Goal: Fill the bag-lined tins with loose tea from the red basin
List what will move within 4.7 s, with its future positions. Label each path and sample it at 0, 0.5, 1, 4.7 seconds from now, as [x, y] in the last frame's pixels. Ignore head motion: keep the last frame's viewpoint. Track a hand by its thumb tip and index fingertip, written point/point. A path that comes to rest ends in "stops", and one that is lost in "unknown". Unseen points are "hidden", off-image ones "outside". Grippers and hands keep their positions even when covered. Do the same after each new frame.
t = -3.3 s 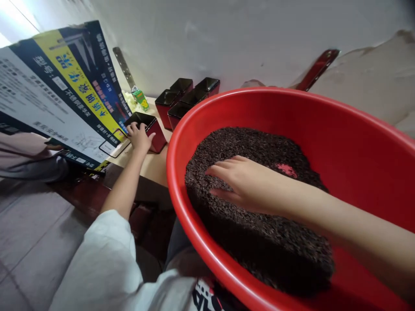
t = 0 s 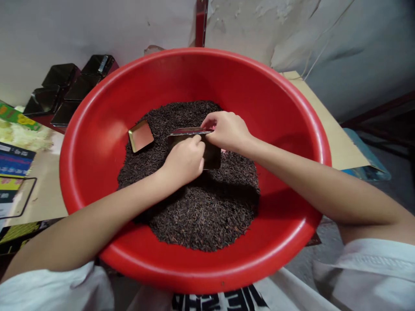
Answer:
red rectangular tea tin: [198, 147] [192, 137] [190, 133] [180, 124]
clear plastic liner bag: [203, 148] [207, 150] [197, 148] [188, 98]
left hand: [195, 154]/[198, 155] [190, 151]/[194, 150] [185, 142]/[202, 124] [180, 131]/[171, 116]
right hand: [206, 134]/[202, 132] [207, 126]/[205, 124] [206, 127]/[204, 125] [216, 139]/[224, 133]

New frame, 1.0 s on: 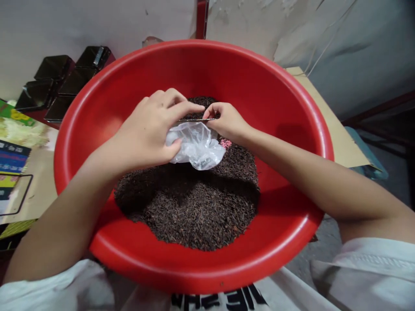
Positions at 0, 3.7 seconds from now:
red rectangular tea tin: [189, 130] [180, 120]
clear plastic liner bag: [196, 145] [188, 93]
left hand: [184, 140]/[202, 121] [180, 128]/[170, 111]
right hand: [206, 123]/[204, 122] [215, 136]/[224, 130]

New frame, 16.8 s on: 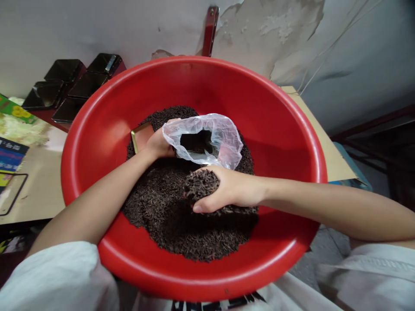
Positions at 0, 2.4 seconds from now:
right hand: [196, 213]/[192, 199] [190, 222]/[182, 188]

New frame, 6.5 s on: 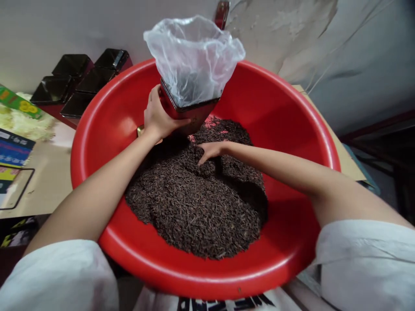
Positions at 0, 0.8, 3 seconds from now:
red rectangular tea tin: [189, 105] [197, 137] [201, 127]
clear plastic liner bag: [193, 60] [208, 121] [214, 106]
left hand: [188, 121]/[170, 85] [192, 151]/[190, 122] [193, 146]/[185, 110]

